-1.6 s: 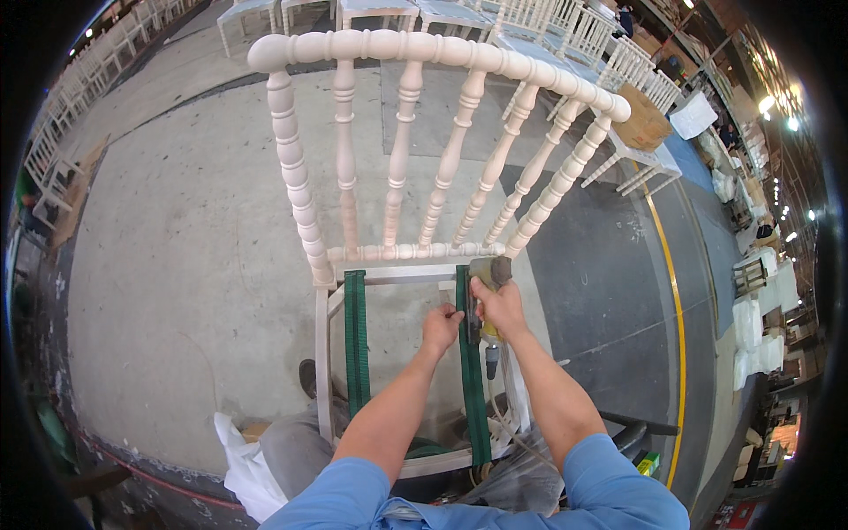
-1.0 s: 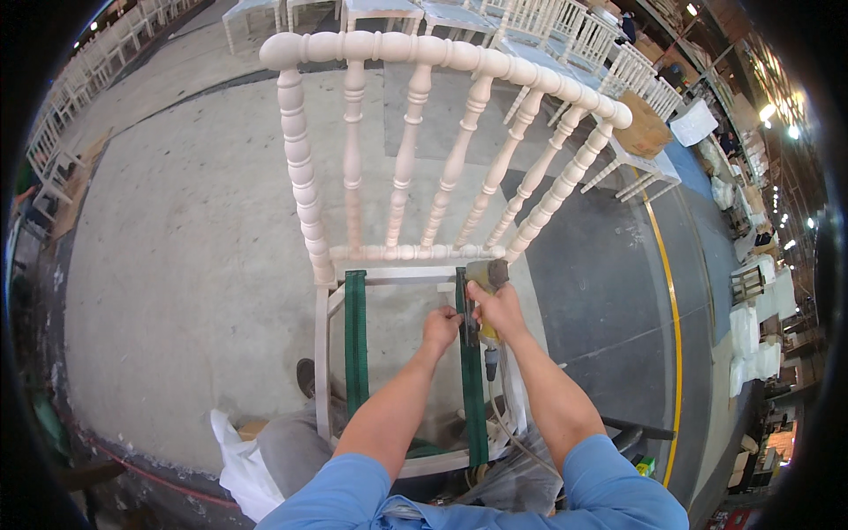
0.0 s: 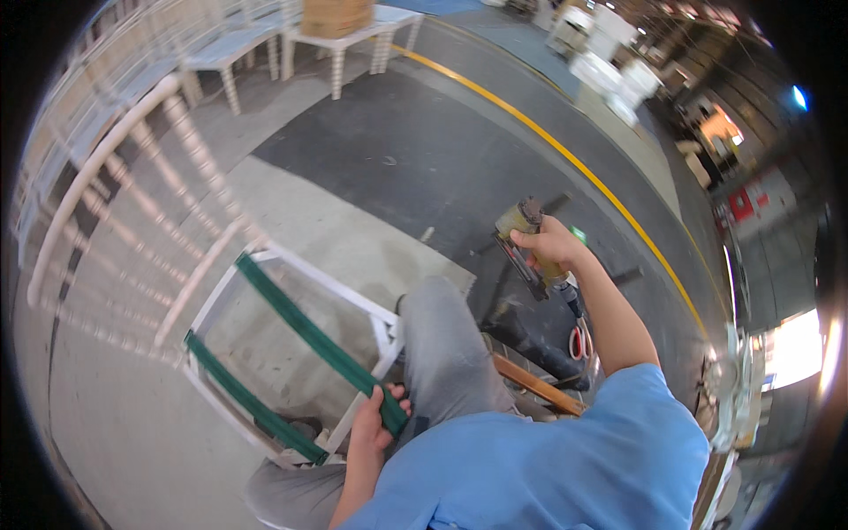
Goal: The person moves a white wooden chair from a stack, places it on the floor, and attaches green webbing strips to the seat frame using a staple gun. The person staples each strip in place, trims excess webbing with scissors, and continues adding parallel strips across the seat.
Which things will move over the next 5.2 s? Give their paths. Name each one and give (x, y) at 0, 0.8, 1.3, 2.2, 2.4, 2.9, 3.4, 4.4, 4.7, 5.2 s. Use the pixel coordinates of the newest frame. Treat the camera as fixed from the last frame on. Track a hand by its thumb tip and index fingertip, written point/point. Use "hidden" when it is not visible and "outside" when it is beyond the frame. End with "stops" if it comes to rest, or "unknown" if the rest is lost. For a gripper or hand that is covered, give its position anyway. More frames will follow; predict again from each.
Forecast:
yellow-grey pneumatic staple gun: (530, 245) (557, 312) stops
green webbing strip: (313, 334) (302, 322) (306, 304) (298, 300) (296, 295) (293, 299) (293, 315) (294, 320) (295, 311) (290, 301)
small dark hand tool: hidden hidden hidden (384, 349) (371, 353) (371, 347) (357, 342) (333, 333) (396, 323) (543, 291)
left hand: (374, 383)/(390, 382) (353, 363)/(371, 355) (406, 366)/(421, 368) (371, 340)/(349, 354) (371, 338)/(347, 353) (372, 337)/(348, 354) (364, 355)/(355, 358) (348, 323)/(346, 321) (342, 327)/(345, 326) (334, 311)/(342, 310)
right hand: (510, 235)/(513, 232) (560, 267)/(562, 264) (355, 345)/(360, 355) (372, 338)/(378, 348) (368, 324)/(354, 342) (376, 333)/(364, 335) (368, 328)/(357, 331) (343, 325)/(335, 332) (352, 352)/(350, 364) (543, 290)/(548, 289)

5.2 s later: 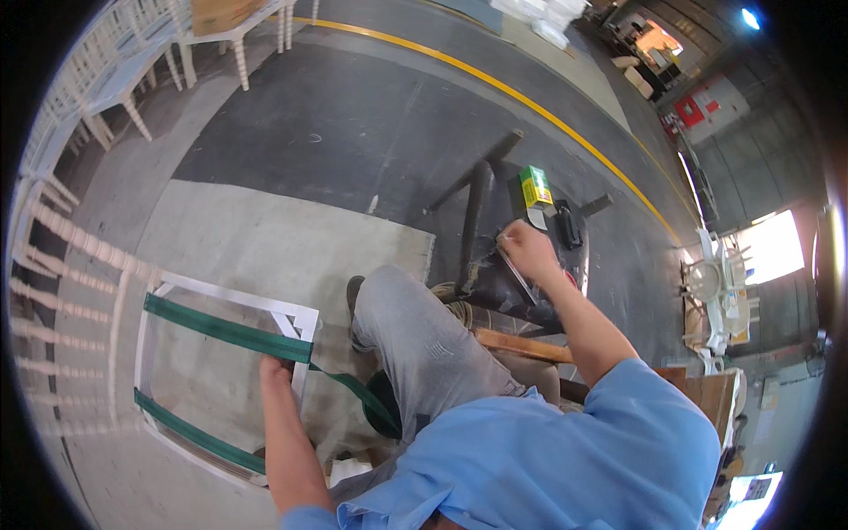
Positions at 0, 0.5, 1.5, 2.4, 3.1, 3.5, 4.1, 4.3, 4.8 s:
yellow-grey pneumatic staple gun: (522, 274) (513, 247) (327, 339) (335, 331) (353, 331) (320, 343) (311, 350) (314, 353) (380, 304)
green webbing strip: (228, 330) (233, 319) (241, 299) (235, 307) (235, 316) (219, 323) (219, 318) (222, 319) (227, 323)
long green webbing strap: (355, 388) (350, 407) (348, 407) (347, 407) (332, 413) (322, 416) (321, 414) (324, 411) (329, 410)
left hand: (275, 324)/(284, 320) (290, 330)/(292, 328) (298, 319)/(303, 322) (281, 342)/(285, 346) (362, 361)/(353, 349) (263, 349)/(272, 341) (263, 348)/(272, 339) (267, 347)/(275, 339) (292, 350)/(290, 344)
right hand: (502, 238)/(508, 234) (517, 259)/(509, 234) (315, 354)/(324, 341) (323, 337)/(329, 329) (337, 338)/(342, 332) (308, 353)/(318, 342) (305, 360)/(314, 349) (306, 363)/(316, 350) (360, 290)/(370, 286)

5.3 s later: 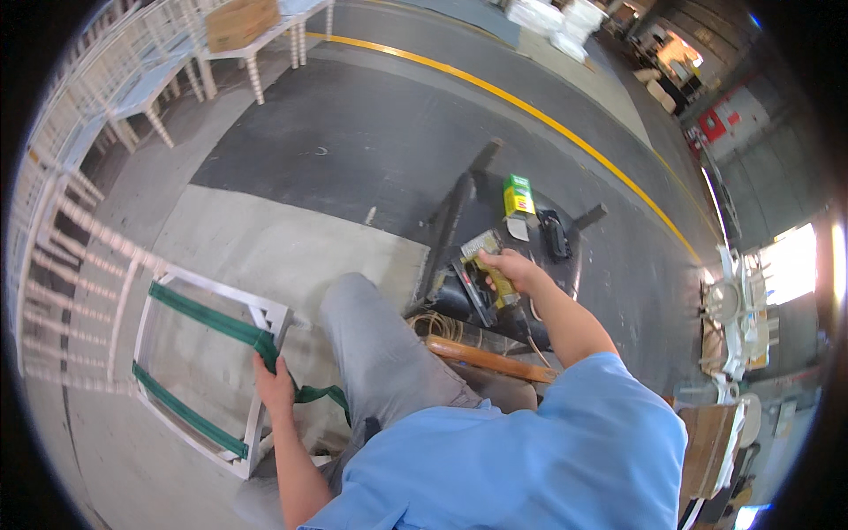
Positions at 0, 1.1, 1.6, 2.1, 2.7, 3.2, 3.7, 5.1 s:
red-handled scissors: hidden (322, 286) (274, 331) (470, 225) (535, 302) hidden hidden hidden
long green webbing strap: (318, 394) (278, 390) (268, 390) (271, 421) (289, 409) (261, 519) outside outside
left hand: (279, 357)/(256, 350) (236, 354)/(245, 354) (234, 360)/(238, 360) (241, 402)/(234, 402) (270, 396)/(276, 390) outside outside outside
right hand: (476, 251)/(478, 260) (349, 306)/(327, 276) (299, 327)/(281, 322) (472, 244)/(483, 217) (447, 233)/(443, 217) (331, 485)/(306, 492) (311, 503)/(307, 496) (286, 429)/(268, 419)

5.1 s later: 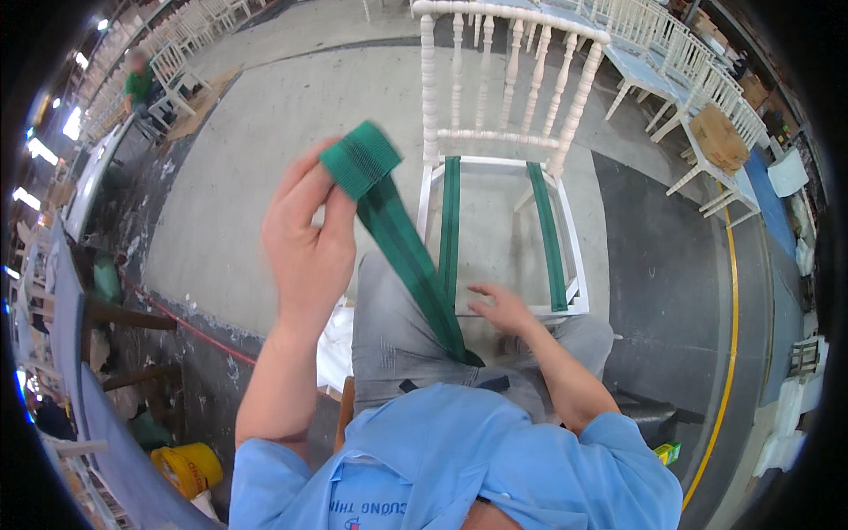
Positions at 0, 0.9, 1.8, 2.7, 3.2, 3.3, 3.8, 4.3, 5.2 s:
long green webbing strap: (395, 232) (498, 287) (511, 312) (455, 305) (451, 316) (456, 316) (480, 317) (479, 291) (498, 288)
left hand: (345, 180)/(349, 153) (494, 295)/(504, 280) (488, 327)/(489, 307) (447, 298)/(441, 296) (453, 301)/(445, 300) (462, 303)/(455, 293) (485, 294)/(477, 292) (462, 269)/(465, 271) (487, 261)/(488, 260)
right hand: (470, 306)/(470, 286) (510, 284)/(504, 270) (518, 294)/(515, 298) (484, 312)/(485, 292) (443, 299)/(443, 279) (447, 298)/(446, 278) (483, 309)/(482, 291) (479, 326)/(478, 316) (510, 271)/(511, 256)

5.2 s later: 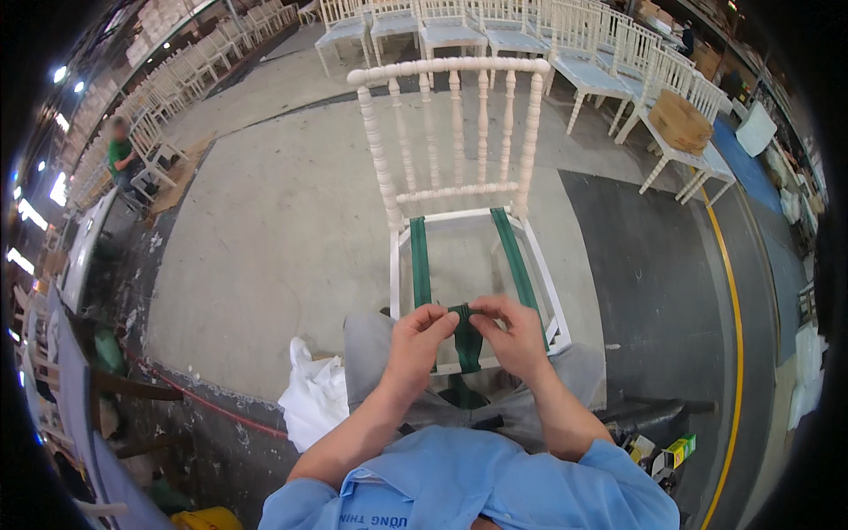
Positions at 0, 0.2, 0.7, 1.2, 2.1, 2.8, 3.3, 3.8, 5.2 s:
yellow-grey pneumatic staple gun: (637, 450) (637, 450) (637, 450) hidden hidden hidden (634, 475) (646, 471) (482, 225)
long green webbing strap: (466, 338) (471, 332) (476, 341) (477, 333) (472, 287) (473, 286) (472, 293) (474, 295) (471, 285)
left hand: (452, 314)/(454, 313) (462, 313)/(466, 312) (470, 323)/(471, 320) (467, 309)/(463, 299) (463, 248)/(459, 227) (462, 242)/(457, 219) stops
right hand: (475, 320)/(474, 306) (483, 314)/(482, 300) (489, 320)/(490, 309) (488, 302)/(487, 294) (465, 216)/(469, 218) (503, 237)/(501, 230) (623, 473)/(630, 473) (631, 471)/(646, 457) (468, 219)/(472, 224)

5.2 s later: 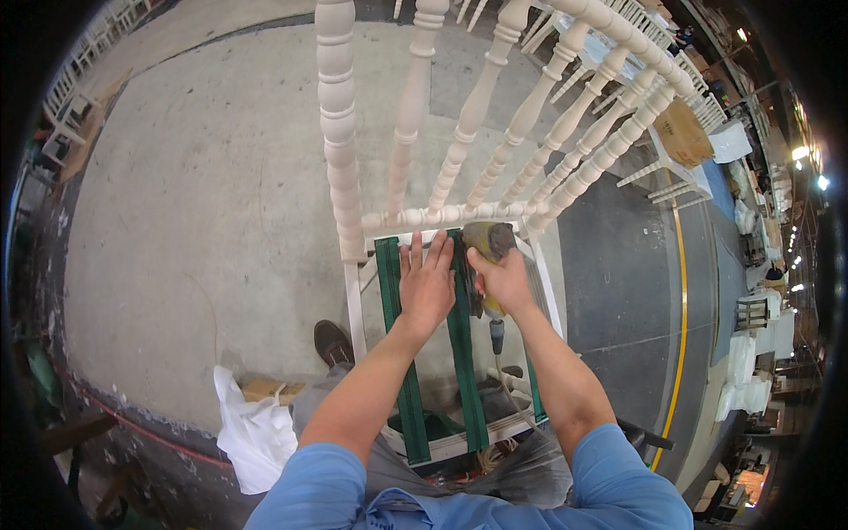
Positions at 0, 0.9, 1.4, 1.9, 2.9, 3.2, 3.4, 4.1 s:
yellow-grey pneumatic staple gun: (488, 261) (476, 262) (480, 263) (534, 285) (602, 493) stops
long green webbing strap: (462, 344) (461, 345) (461, 344) (462, 342) (489, 350) (464, 344) (465, 342) (481, 345)
small dark hand tool: hidden hidden hidden hidden hidden (626, 493) (639, 487) (492, 418)
left hand: (450, 272)/(448, 238) (447, 276)/(442, 275) (452, 274)/(442, 273) (455, 275)/(453, 278) (486, 400)/(496, 409) (473, 417)/(480, 422) (476, 411)/(484, 413) (480, 425)/(486, 432)
right hand: (469, 251)/(472, 256) (457, 252)/(462, 265) (461, 254)/(467, 265) (517, 277)/(517, 279) (622, 482)/(612, 484) (621, 493)/(628, 491) (636, 487)/(643, 482) (484, 407)/(480, 406)

